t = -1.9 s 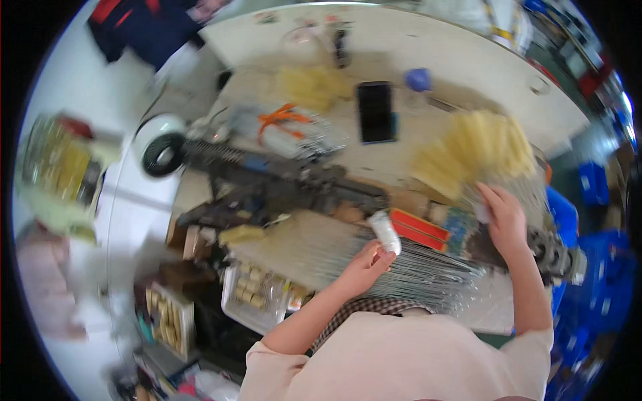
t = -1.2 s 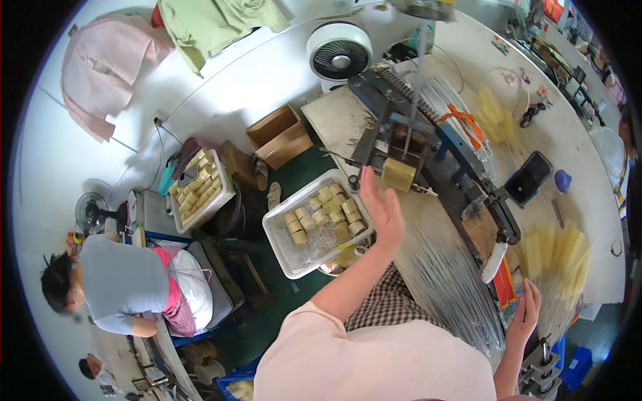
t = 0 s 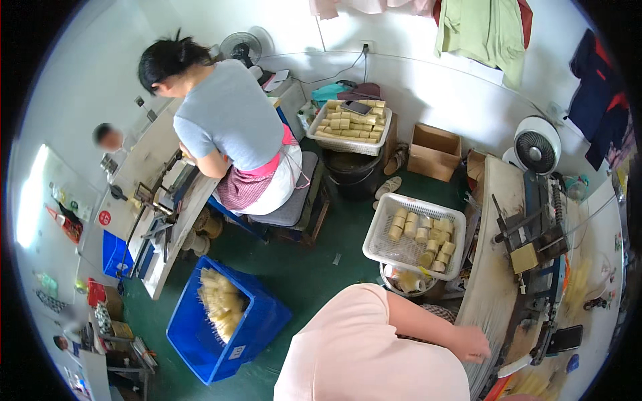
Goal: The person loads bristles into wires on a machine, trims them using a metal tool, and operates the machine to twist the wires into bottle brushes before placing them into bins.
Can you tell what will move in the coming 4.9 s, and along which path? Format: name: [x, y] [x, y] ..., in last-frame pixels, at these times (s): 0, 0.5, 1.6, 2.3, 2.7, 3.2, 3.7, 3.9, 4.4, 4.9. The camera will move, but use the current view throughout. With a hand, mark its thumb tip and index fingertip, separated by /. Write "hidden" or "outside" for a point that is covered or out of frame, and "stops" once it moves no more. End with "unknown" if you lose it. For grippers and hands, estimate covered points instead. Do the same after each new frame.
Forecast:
thin metal wire: hidden hidden outside hidden hidden hidden hidden hidden hidden [224, 267]
left hand: [475, 362]/[481, 355] [472, 372]/[476, 366] [510, 228]/[515, 235] [380, 305]/[376, 301] [242, 356]/[247, 354] [271, 372]/[271, 366] [216, 367]/[220, 362] [208, 345]/[212, 338] [209, 329]/[212, 330] [230, 331]/[230, 329]
right hand: outside/[480, 400] [472, 400]/[477, 395] outside outside outside outside [349, 390]/[349, 383] [333, 370]/[335, 366] [296, 239]/[298, 243] [223, 275]/[227, 280]

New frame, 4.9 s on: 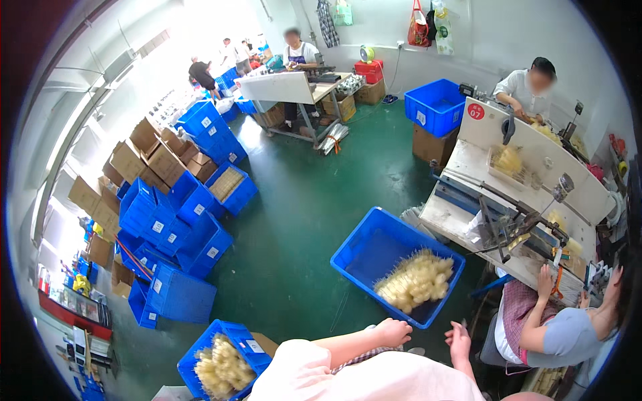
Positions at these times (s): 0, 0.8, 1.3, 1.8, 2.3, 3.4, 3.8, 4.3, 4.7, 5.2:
thin metal wire: [462, 326] [455, 359] [449, 377] hidden hidden hidden hidden hidden hidden [437, 356]
left hand: [407, 340]/[407, 333] [332, 298]/[329, 301] [376, 331]/[371, 328] [424, 347]/[422, 342] [367, 322]/[360, 323] [376, 324]/[369, 328] [366, 313]/[362, 317] [352, 335]/[355, 342] [334, 352]/[340, 355] [344, 345]/[341, 347]
right hand: [456, 327]/[450, 325] [435, 381]/[438, 377] [448, 379]/[447, 377] outside [453, 389]/[451, 388] [462, 356]/[459, 358] [454, 356]/[453, 358] [451, 344]/[448, 346] [449, 349]/[447, 350] [444, 353]/[441, 356]

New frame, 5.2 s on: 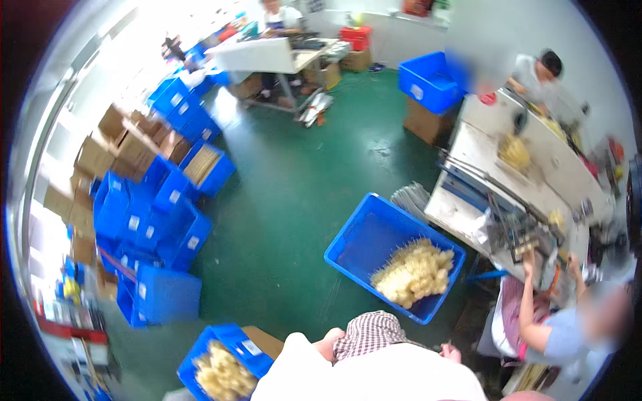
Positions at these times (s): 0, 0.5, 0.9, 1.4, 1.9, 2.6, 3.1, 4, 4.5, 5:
thin metal wire: [437, 348] [425, 374] [410, 384] [431, 365] outside outside outside outside outside outside
left hand: [342, 340]/[339, 342] [362, 279]/[357, 280] [371, 321]/[367, 318] [337, 288]/[334, 282] [457, 329]/[452, 324] [502, 384]/[499, 380] [492, 362]/[490, 356] [503, 363]/[501, 359] [512, 378]/[509, 375] outside
right hand: [444, 345]/[441, 347] [422, 375]/[420, 375] [409, 384]/[406, 385] [431, 367]/[426, 364] outside outside outside outside outside outside

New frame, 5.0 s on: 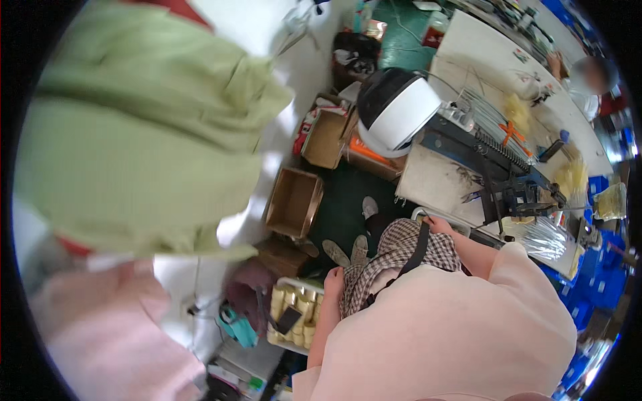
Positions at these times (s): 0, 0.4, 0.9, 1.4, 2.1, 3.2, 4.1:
thin metal wire: [420, 247] [422, 240] [425, 233] [438, 215] [429, 232] hidden hidden
left hand: [340, 268]/[339, 268] [373, 209]/[368, 213] [403, 201]/[396, 205] [405, 190]/[395, 196] outside/[405, 12] [424, 7]/[429, 16] [419, 9]/[424, 16]
right hand: [424, 220]/[423, 220] [439, 237]/[439, 239] [425, 227]/[421, 227] [432, 212]/[427, 210] [430, 227]/[424, 219] [438, 233]/[430, 228] [456, 213]/[450, 208]

